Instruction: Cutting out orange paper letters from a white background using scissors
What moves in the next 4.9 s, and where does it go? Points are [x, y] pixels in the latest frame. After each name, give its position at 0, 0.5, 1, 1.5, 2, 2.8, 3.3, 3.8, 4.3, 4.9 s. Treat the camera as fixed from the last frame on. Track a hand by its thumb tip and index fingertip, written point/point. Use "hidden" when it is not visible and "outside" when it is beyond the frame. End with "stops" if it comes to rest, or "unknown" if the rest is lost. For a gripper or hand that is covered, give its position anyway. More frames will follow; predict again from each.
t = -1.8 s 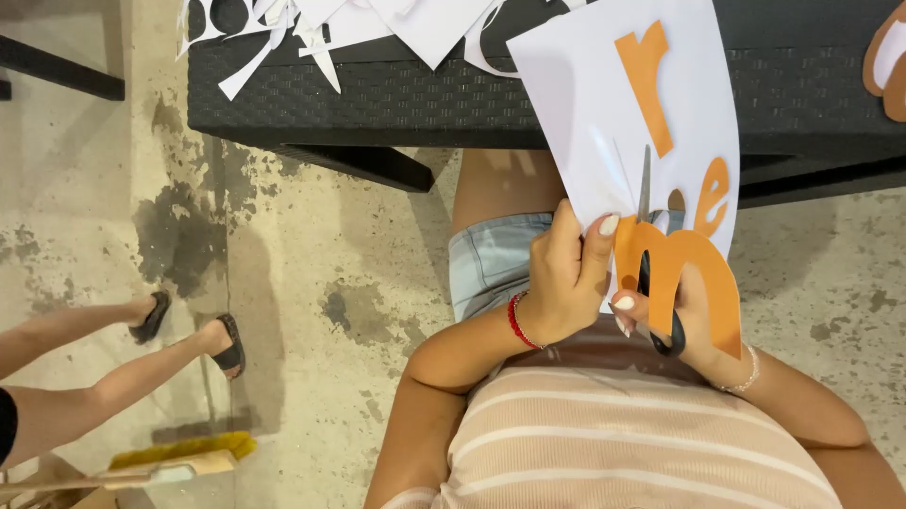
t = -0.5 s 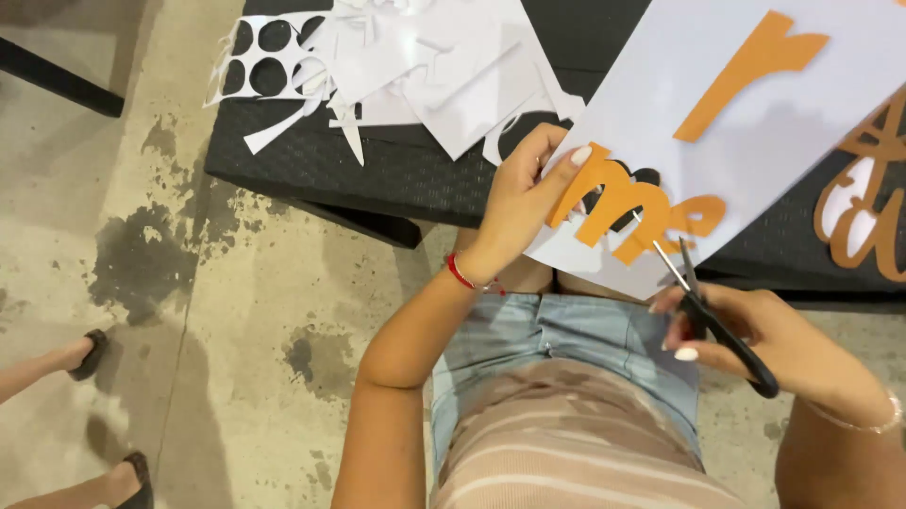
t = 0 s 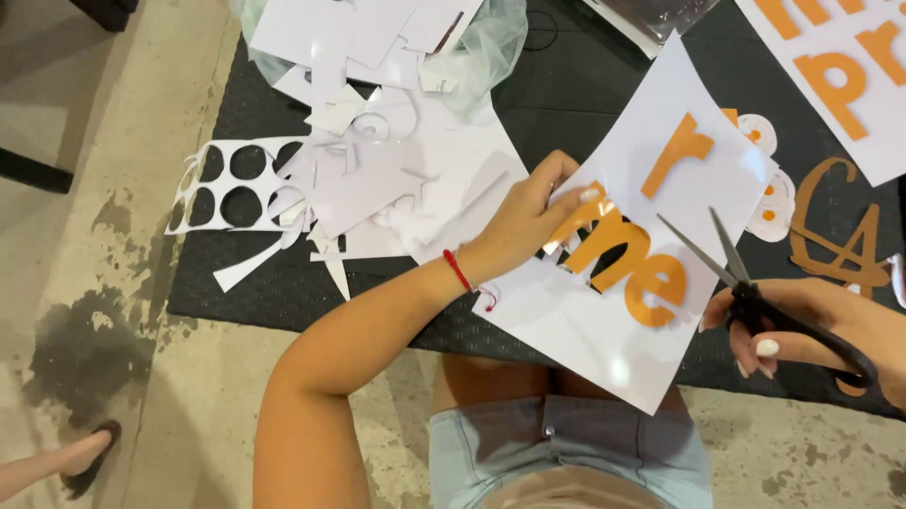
black-handled scissors: [750, 300] [727, 278] [743, 278] [699, 256] [675, 245] [669, 271] [657, 267] [653, 267] [652, 269] [659, 263]
white sheet with orange letters r and e: [644, 226] [627, 218] [633, 216] [629, 230] [630, 228] [637, 234] [633, 238] stops
orange paper letter m: [602, 238] [590, 232] [592, 234] [587, 241] [592, 239] [599, 258] [598, 259] [597, 256] stops
left hand: [592, 188]/[572, 197] [578, 199]/[569, 194] [583, 204]/[574, 198] [584, 215]/[569, 166] [580, 199]/[566, 175] [588, 226]/[590, 183] [588, 229]/[592, 194] [590, 228]/[599, 216] [584, 228]/[590, 197] [586, 223]/[594, 183]
right hand: [740, 329]/[709, 328] [718, 319]/[706, 312] [767, 327]/[746, 327] [706, 290]/[712, 302] [680, 275]/[677, 286] [678, 311]/[664, 298] [662, 310]/[649, 294] [663, 309]/[640, 294] [663, 310]/[652, 299] [669, 301]/[659, 295]

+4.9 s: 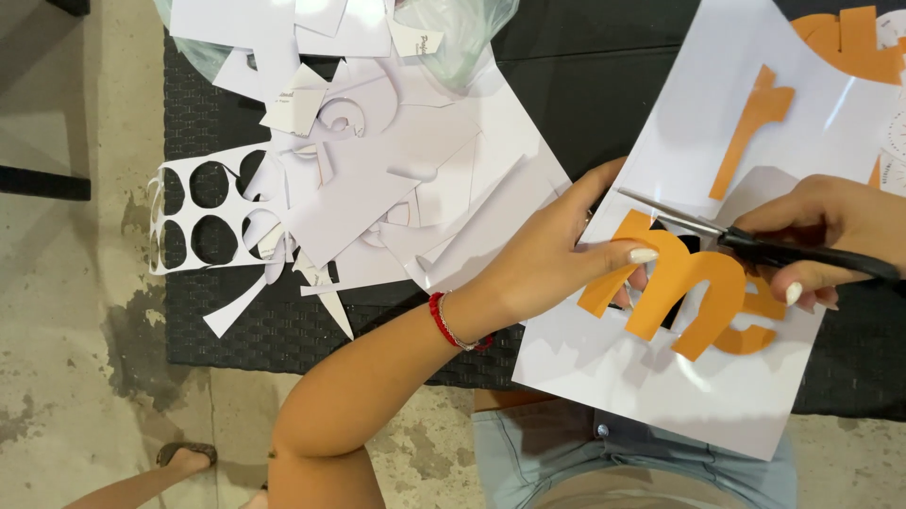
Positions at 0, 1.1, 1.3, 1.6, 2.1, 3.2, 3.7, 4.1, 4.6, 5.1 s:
black-handled scissors: [742, 242] [721, 249] [720, 249] [722, 247] [720, 251] outside [837, 219] [783, 229] stops
orange paper letter m: [662, 281] [658, 284] [657, 285] [657, 283] [656, 287] [732, 223] [704, 185] [681, 199] stops
left hand: [651, 250]/[656, 171] [650, 252]/[641, 168] [650, 251]/[640, 167] [647, 251]/[629, 164] [654, 255]/[647, 188] [824, 208]/[800, 150] [726, 143]/[736, 122] [703, 175]/[709, 101] [709, 182]/[716, 112] [706, 181]/[712, 117]
right hand: [758, 296]/[741, 280] [729, 304]/[705, 276] [727, 304]/[718, 285] [731, 303]/[710, 275] [724, 306]/[746, 297] [803, 206]/[876, 182] [789, 275]/[758, 213] [739, 295]/[730, 252] [741, 294]/[732, 260] [743, 299]/[731, 264]

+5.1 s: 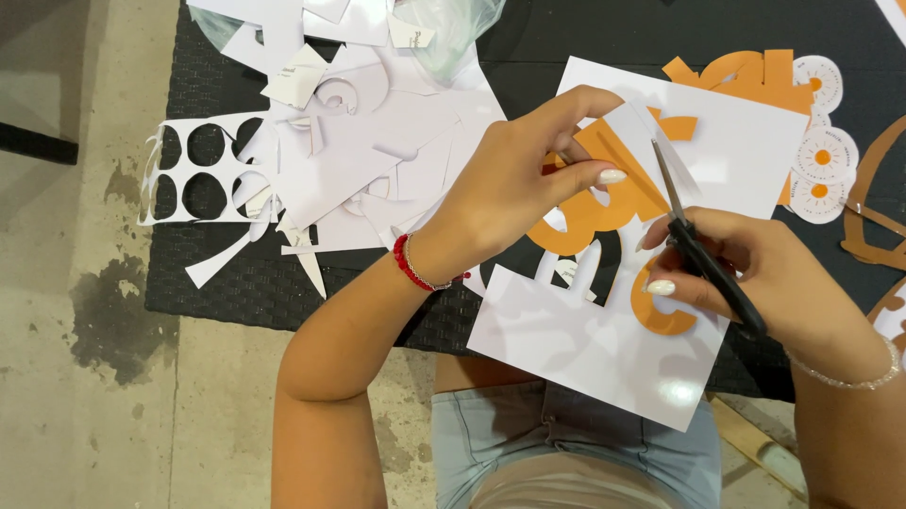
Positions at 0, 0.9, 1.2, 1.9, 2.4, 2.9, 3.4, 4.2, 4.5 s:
left hand: [614, 172]/[622, 121] [611, 172]/[620, 120] [611, 172]/[621, 121] [608, 175]/[618, 66] [603, 177]/[613, 62] [604, 172]/[610, 60] [604, 173]/[608, 60] [609, 154]/[575, 188] [609, 161]/[572, 196]
right hand: [650, 282]/[646, 255] [647, 283]/[645, 258] [649, 280]/[645, 254] [644, 280]/[652, 260] [640, 286]/[651, 270] [642, 283]/[659, 274] stops

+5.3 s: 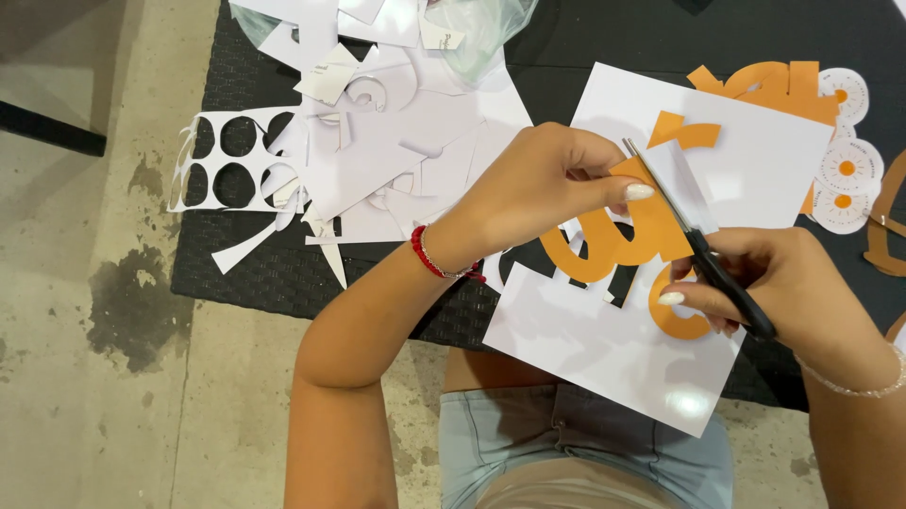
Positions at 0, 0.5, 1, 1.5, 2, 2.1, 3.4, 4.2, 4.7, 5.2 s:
black-handled scissors: [697, 242] [703, 225] [827, 175] [848, 164] [890, 153] [890, 149] outside outside [847, 138] [833, 162]
white sheet with orange letters r and e: [654, 246] [654, 246] [654, 246] [654, 246] [654, 246] [654, 246] [641, 246] [536, 285] [499, 163] [520, 147]
orange paper letter m: [620, 223] [625, 219] [740, 258] [786, 201] [776, 167] [777, 172] outside outside stops
left hand: [646, 191]/[603, 222] [646, 171]/[583, 206] [666, 244]/[649, 263] [674, 218]/[691, 196] [656, 171]/[652, 173] [657, 175]/[654, 174] [612, 386]/[639, 394] [514, 399]/[519, 398] [344, 262]/[328, 232] [582, 424]/[621, 431]
right hand: [667, 293]/[677, 288] [672, 268]/[679, 268] [715, 215]/[762, 187] [731, 208]/[788, 168] [764, 191]/[807, 166] [759, 194]/[805, 165] outside [850, 72]/[897, 113] [761, 153]/[766, 168] [826, 154]/[739, 162]

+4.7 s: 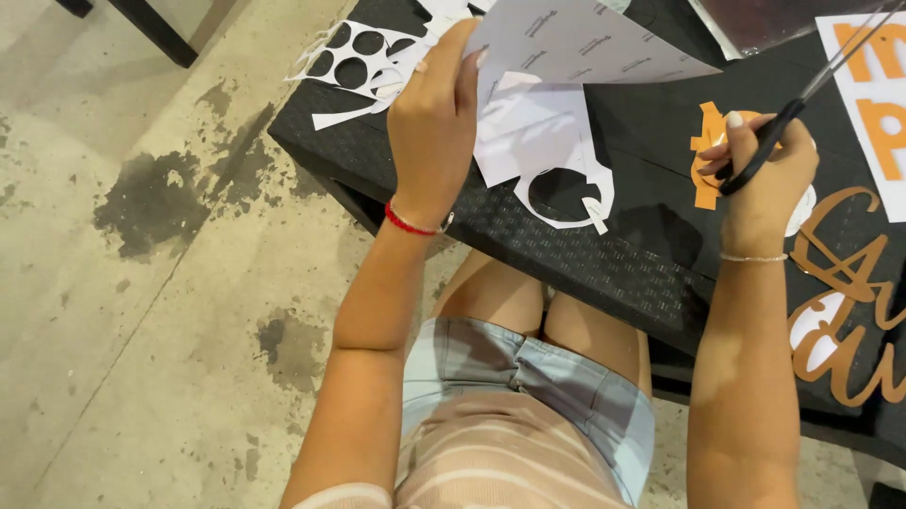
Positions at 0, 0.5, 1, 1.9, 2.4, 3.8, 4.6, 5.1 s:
black-handled scissors: [786, 116] [773, 115] [795, 119] [622, 377] [631, 381] [640, 404] stops
white sheet with orange letters r and e: [580, 42] [580, 87] [635, 146] [658, 256] [694, 292] [674, 331] stops
left hand: [472, 58]/[476, 28] [587, 186]/[611, 189] [527, 147]/[461, 84] [563, 269]/[542, 269] [577, 321]/[562, 346] [583, 352]/[561, 343] [579, 347]/[552, 348] [579, 351]/[553, 353]
right hand: [734, 119]/[735, 132] [769, 104]/[720, 113] [707, 152]/[752, 111] [593, 402]/[584, 380] [583, 399]/[592, 401] [590, 433]/[607, 427] [595, 415]/[610, 407] [592, 422]/[608, 411]

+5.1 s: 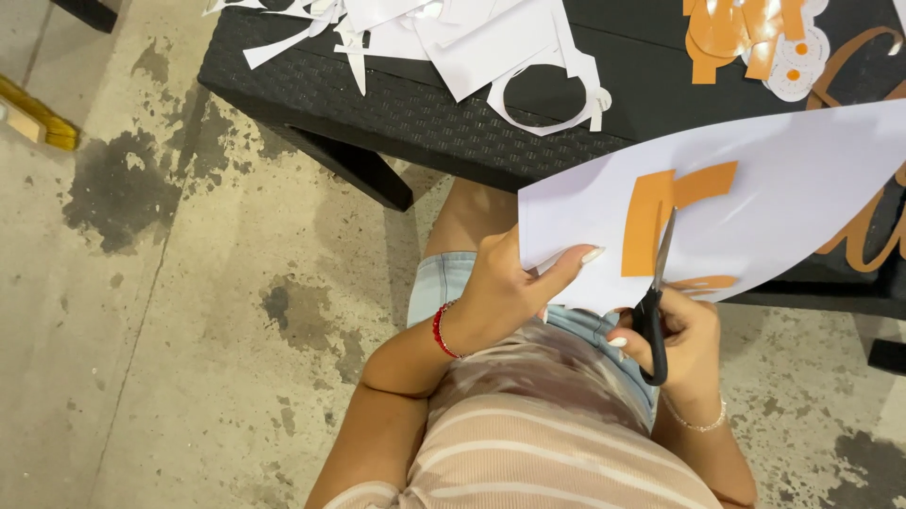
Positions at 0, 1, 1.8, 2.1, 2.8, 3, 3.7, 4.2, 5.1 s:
black-handled scissors: [653, 298] [646, 287] [643, 286] [642, 286] [642, 280] [641, 279] [633, 272] [628, 212] [643, 252]
white sheet with orange letters r and e: [689, 219] [682, 212] [678, 210] [678, 209] [680, 205] [679, 204] [680, 206] [660, 137] [673, 173]
left hand: [584, 257]/[556, 265] [587, 257]/[557, 254] [584, 256]/[555, 253] [586, 253]/[557, 250] [585, 246]/[557, 248] [588, 247]/[557, 247] [574, 235]/[544, 229] [570, 170]/[554, 157] [580, 223]/[561, 217]
right hand: [605, 329]/[621, 316] [593, 319]/[611, 318] [593, 317]/[609, 322] [595, 318]/[610, 319] [599, 311]/[608, 310] [598, 310]/[606, 308] [593, 304]/[605, 302] [597, 247]/[597, 250] [592, 280]/[608, 276]

